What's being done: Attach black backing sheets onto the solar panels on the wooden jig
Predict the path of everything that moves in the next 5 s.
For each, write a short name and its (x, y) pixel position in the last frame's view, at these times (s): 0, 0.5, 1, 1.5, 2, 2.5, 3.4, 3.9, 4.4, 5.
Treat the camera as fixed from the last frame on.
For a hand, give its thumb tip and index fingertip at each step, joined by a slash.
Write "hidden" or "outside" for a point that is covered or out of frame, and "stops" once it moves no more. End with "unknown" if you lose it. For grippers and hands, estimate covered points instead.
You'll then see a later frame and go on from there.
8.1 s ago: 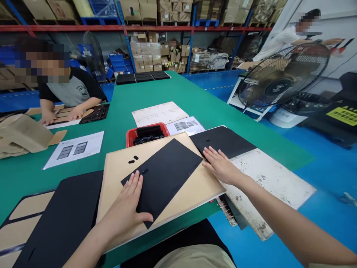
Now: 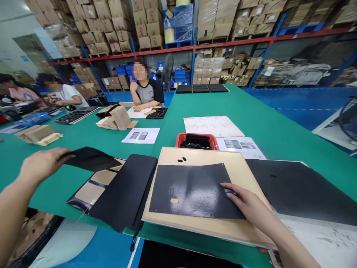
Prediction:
black backing sheet with oval hole: (194, 191) (203, 193) (209, 192) (194, 205) (194, 205) hidden hidden hidden hidden hidden
black three-cell solar panel: (92, 159) (99, 143) (138, 124) (214, 168) (207, 180) (206, 186) (207, 186) (205, 187) (204, 187) (206, 191)
left hand: (72, 155)/(71, 154) (80, 131)/(78, 129) (118, 118)/(108, 127) (177, 151)/(175, 151) (179, 179)/(176, 175) (180, 186)/(178, 182) (182, 185)/(176, 184) unknown
right hand: (227, 190)/(219, 185) (239, 194)/(232, 188) (215, 203)/(210, 185) (233, 190)/(223, 186) (247, 190)/(239, 190) (241, 195)/(236, 194) (240, 196)/(250, 205) (248, 197)/(256, 205) (248, 199)/(254, 205) (245, 200)/(253, 209)

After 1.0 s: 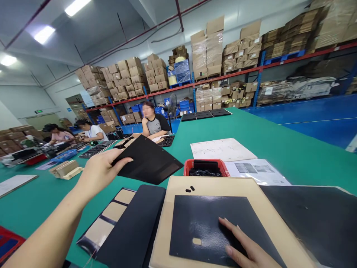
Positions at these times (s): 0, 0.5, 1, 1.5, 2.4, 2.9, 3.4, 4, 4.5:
black backing sheet with oval hole: (220, 229) (205, 247) (205, 247) hidden hidden hidden hidden hidden hidden
black three-cell solar panel: (146, 160) (218, 199) (214, 213) (216, 222) (217, 221) (217, 223) (216, 224) (218, 228) (217, 227)
left hand: (131, 158)/(124, 164) (179, 181)/(178, 181) (185, 212)/(184, 207) (188, 221)/(187, 216) (190, 220)/(185, 219) unknown
right hand: (228, 244)/(221, 220) (245, 225)/(236, 221) (257, 225)/(253, 226) (256, 232)/(252, 233) (256, 234)/(272, 249) (270, 237)/(282, 250) (271, 240)/(281, 249) (269, 243)/(284, 257) (263, 238)/(279, 249)

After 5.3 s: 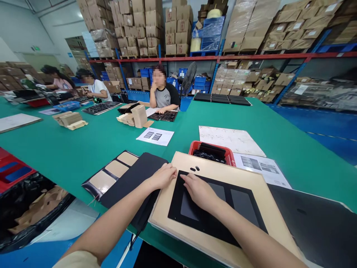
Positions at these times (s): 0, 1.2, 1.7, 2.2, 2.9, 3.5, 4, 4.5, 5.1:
black three-cell solar panel: (216, 205) (213, 196) (212, 195) (213, 198) (214, 204) stops
left hand: (174, 175)/(176, 179) (173, 182)/(182, 177) (183, 194)/(184, 177) (179, 217)/(183, 176) (185, 191)/(185, 177) (180, 189)/(185, 176) (181, 192)/(186, 175) (184, 193)/(185, 176) (183, 195)/(183, 177)

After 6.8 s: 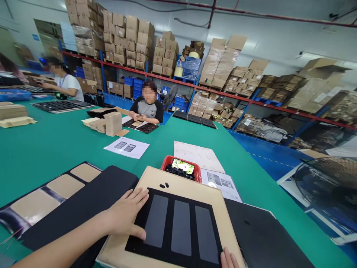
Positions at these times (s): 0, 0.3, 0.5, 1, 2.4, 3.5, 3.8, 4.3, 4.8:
black three-cell solar panel: (181, 227) (181, 227) (181, 227) (181, 227) (179, 227) (178, 238) (179, 238) (176, 232) (181, 241)
left hand: (146, 238)/(151, 196) (151, 227)/(152, 198) (151, 225)/(152, 197) (151, 219)/(153, 197) (144, 193)/(143, 199) (137, 238)/(145, 226) outside/(172, 264) (132, 254)/(160, 231) (159, 219)/(163, 191)

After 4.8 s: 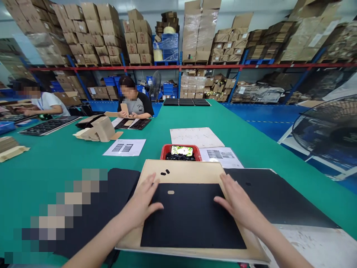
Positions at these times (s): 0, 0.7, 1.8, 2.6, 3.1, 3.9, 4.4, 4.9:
black backing sheet with oval hole: (190, 214) (191, 211) (184, 214) (187, 193) (194, 192) (189, 210) (193, 221) (191, 220)
black three-cell solar panel: (190, 214) (191, 211) (184, 214) (187, 193) (194, 192) (189, 210) (193, 221) (191, 220)
small black oval patch: (167, 171) (167, 171) (165, 171) (164, 170) (169, 191) (174, 188) (178, 196) (173, 200)
left hand: (162, 202)/(161, 177) (181, 224)/(165, 192) (173, 217)/(164, 192) (167, 210)/(163, 188) (164, 194)/(166, 200) (162, 194)/(171, 189) (157, 215)/(170, 205) (159, 215)/(171, 205)
right hand: (215, 193)/(219, 177) (179, 173)/(177, 171) (164, 173)/(167, 172) (169, 167)/(165, 169) (173, 193)/(172, 192) (178, 187)/(181, 193) (181, 193)/(183, 197) (176, 196)/(179, 201)

